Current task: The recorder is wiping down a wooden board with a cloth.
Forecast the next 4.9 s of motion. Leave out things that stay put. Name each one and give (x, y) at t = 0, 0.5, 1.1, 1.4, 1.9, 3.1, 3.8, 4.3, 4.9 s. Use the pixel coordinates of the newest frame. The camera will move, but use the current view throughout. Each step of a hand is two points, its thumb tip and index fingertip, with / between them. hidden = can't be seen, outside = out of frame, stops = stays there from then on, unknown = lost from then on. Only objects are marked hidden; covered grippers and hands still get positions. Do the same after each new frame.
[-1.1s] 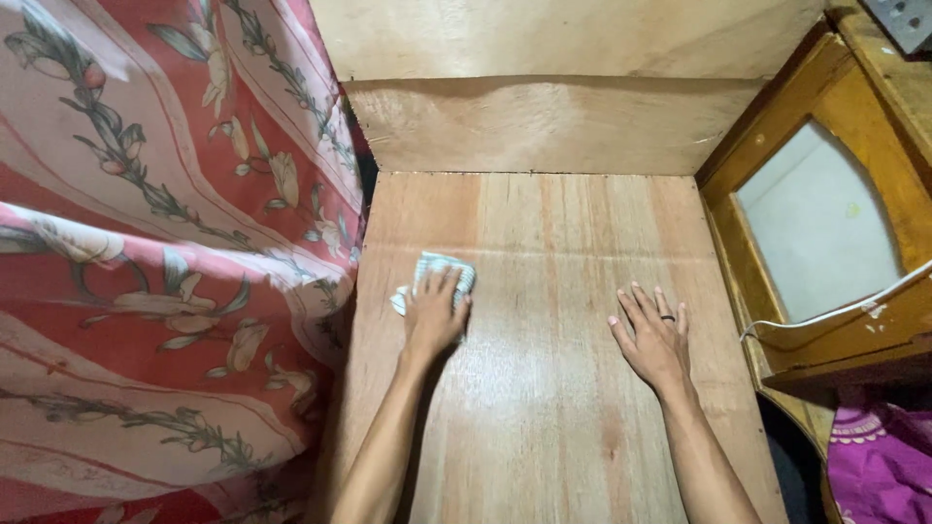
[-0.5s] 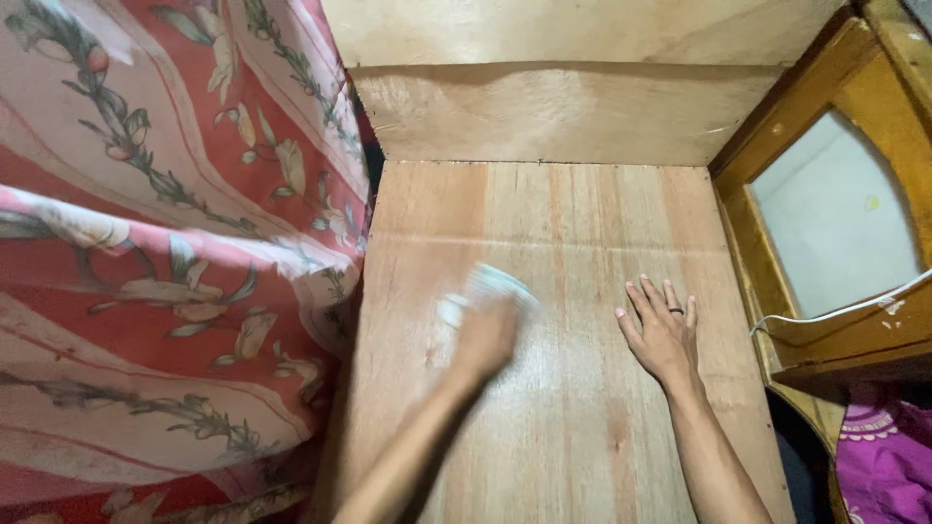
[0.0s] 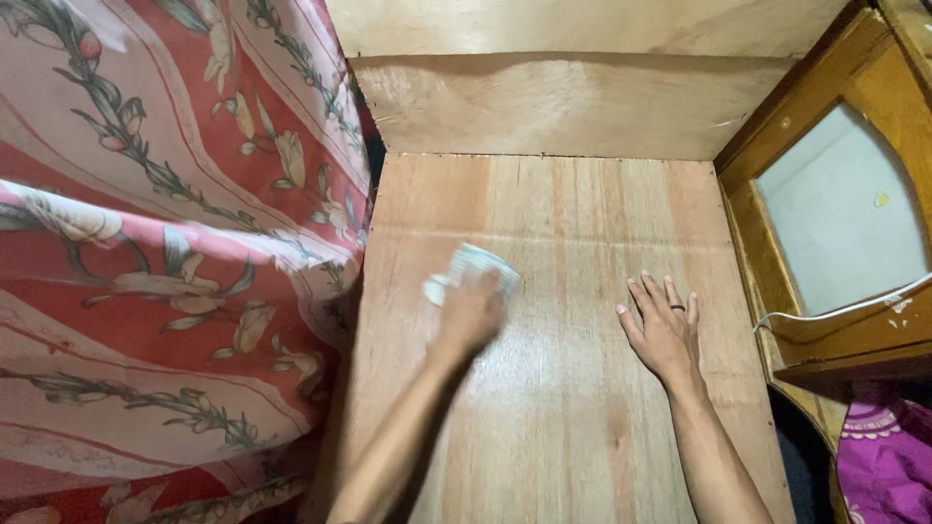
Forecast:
white and blue checked cloth: (475, 278) (481, 278) (547, 335) (534, 321) (561, 360) (494, 285) (564, 403) (575, 383) (603, 447)
left hand: (501, 295)/(496, 267) (509, 297)/(502, 272) (567, 371)/(572, 340) (551, 357)/(558, 325) (578, 396)/(583, 360) (518, 320)/(521, 286) (575, 449)/(589, 401) (593, 420)/(600, 386) (602, 476)/(620, 436)

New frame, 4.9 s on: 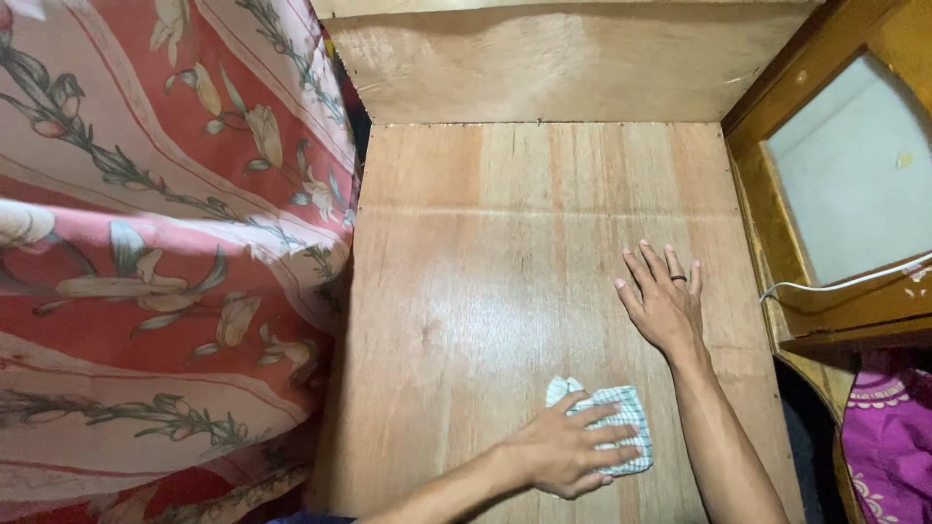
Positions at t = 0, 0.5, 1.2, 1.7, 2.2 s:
white and blue checked cloth: (604, 428) (617, 446) (523, 296) (553, 328) (544, 308)
left hand: (604, 457)/(622, 417) (621, 508)/(650, 478) (543, 322)/(543, 290) (571, 371)/(575, 324) (561, 354)/(568, 303)

